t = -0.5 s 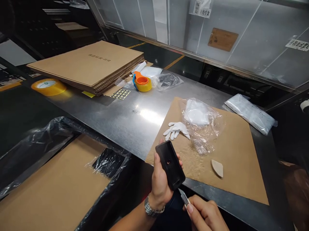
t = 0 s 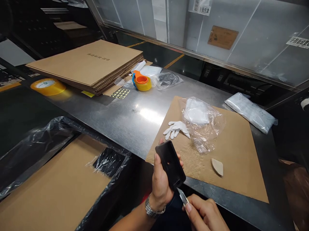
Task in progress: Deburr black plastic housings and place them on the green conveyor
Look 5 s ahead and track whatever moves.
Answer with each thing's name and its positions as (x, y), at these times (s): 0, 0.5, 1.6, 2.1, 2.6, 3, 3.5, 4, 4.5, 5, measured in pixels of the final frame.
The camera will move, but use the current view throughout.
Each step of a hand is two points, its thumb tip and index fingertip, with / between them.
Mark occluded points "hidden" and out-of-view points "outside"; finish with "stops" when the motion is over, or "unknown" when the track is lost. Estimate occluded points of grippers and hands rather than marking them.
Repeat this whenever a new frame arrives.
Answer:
black plastic housing: (171, 165) (169, 165) (157, 168) (158, 169) (161, 165) (167, 164) (171, 166) stops
white-handled deburring knife: hidden hidden (182, 200) (183, 201) (185, 198) (198, 188) (197, 195) stops
left hand: (158, 152)/(163, 141) (156, 155)/(159, 142) (139, 167)/(138, 147) (139, 170)/(137, 150) (142, 164)/(143, 146) (156, 151)/(169, 145) (161, 151)/(172, 146) (161, 152)/(166, 142) stops

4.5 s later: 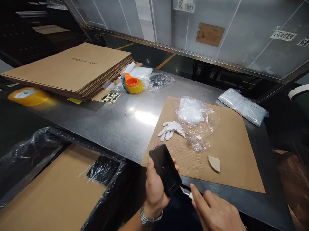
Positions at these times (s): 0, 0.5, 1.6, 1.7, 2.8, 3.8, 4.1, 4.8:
black plastic housing: (165, 169) (167, 170) (169, 169) (169, 169) (187, 179) (190, 202) (187, 193) (186, 188)
white-handled deburring knife: (192, 196) (193, 195) (193, 194) (192, 208) (233, 176) stops
left hand: (153, 156)/(159, 145) (155, 155)/(160, 145) (158, 157)/(163, 145) (158, 157)/(163, 144) (186, 164)/(195, 175) (189, 174)/(205, 204) (186, 169)/(198, 178) (183, 168)/(194, 172)
right hand: (196, 200)/(192, 186) (197, 198)/(193, 184) (193, 193)/(194, 206) (189, 199)/(188, 218) (179, 210)/(177, 196) (197, 171)/(192, 172) (197, 177)/(194, 165) (190, 193)/(192, 165)

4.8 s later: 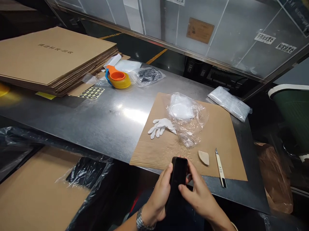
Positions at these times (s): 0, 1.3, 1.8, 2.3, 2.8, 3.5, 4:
black plastic housing: (177, 183) (177, 156) (176, 153) (177, 162) (177, 162) (187, 166) (179, 174)
small clear plastic bag: hidden (182, 110) (182, 110) (186, 118) (187, 125) (169, 149) (172, 148)
left hand: (173, 163)/(184, 167) (175, 149)/(172, 141) (173, 142)/(172, 137) (190, 126)/(190, 127) (182, 135)/(186, 131) (161, 153)/(165, 151) (167, 162)/(173, 159)
right hand: (180, 187)/(182, 160) (184, 119)/(185, 117) (184, 116)/(184, 114) (189, 125)/(190, 127) (189, 136)/(186, 139) (190, 172)/(187, 178) (185, 178)/(183, 184)

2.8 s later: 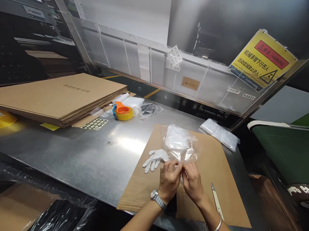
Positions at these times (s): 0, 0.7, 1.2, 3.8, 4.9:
black plastic housing: (171, 205) (183, 207) (173, 220) hidden hidden
black plastic housing: hidden hidden hidden outside (177, 197)
small clear plastic bag: (182, 157) (164, 185) (167, 184) hidden hidden
left hand: (177, 168)/(181, 163) (154, 191)/(159, 187) (161, 203)/(167, 199) unknown
right hand: (184, 169)/(181, 173) (186, 216)/(183, 225) (181, 225)/outside outside unknown

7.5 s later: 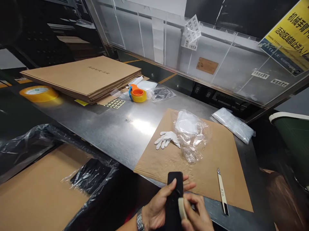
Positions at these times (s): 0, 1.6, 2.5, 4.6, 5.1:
black plastic housing: (174, 199) (172, 191) (177, 207) (163, 181) (159, 179)
white-handled deburring knife: (223, 192) (223, 192) (223, 192) (170, 224) (170, 221)
beige wedge-shaped polishing pad: (182, 209) (196, 175) (203, 171) stops
left hand: (176, 182)/(187, 178) (172, 175)/(167, 160) (186, 206)/(189, 179) (152, 166)/(162, 160) (147, 169)/(151, 157)
right hand: (187, 210)/(184, 194) (197, 179)/(196, 169) (194, 192)/(195, 194) (167, 221)/outside (166, 217)/outside

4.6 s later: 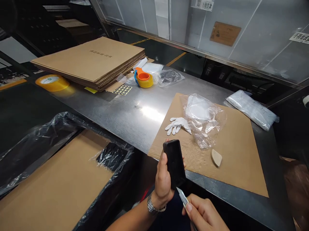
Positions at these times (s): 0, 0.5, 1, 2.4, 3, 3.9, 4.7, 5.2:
black plastic housing: (174, 163) (172, 161) (172, 163) (162, 165) (167, 165) (173, 165) (177, 166) (177, 167)
white-handled deburring knife: (187, 205) (187, 202) (187, 202) (184, 200) (196, 185) (197, 194) (202, 192) (199, 193)
left hand: (166, 152)/(175, 145) (161, 154)/(163, 142) (162, 155)/(164, 142) (148, 165)/(147, 147) unknown
right hand: (184, 202)/(183, 219) (183, 199)/(182, 215) (183, 202)/(184, 216) (193, 204)/(184, 192) (205, 197)/(195, 179) (202, 200)/(197, 184) (207, 198)/(201, 186) (205, 200)/(199, 191)

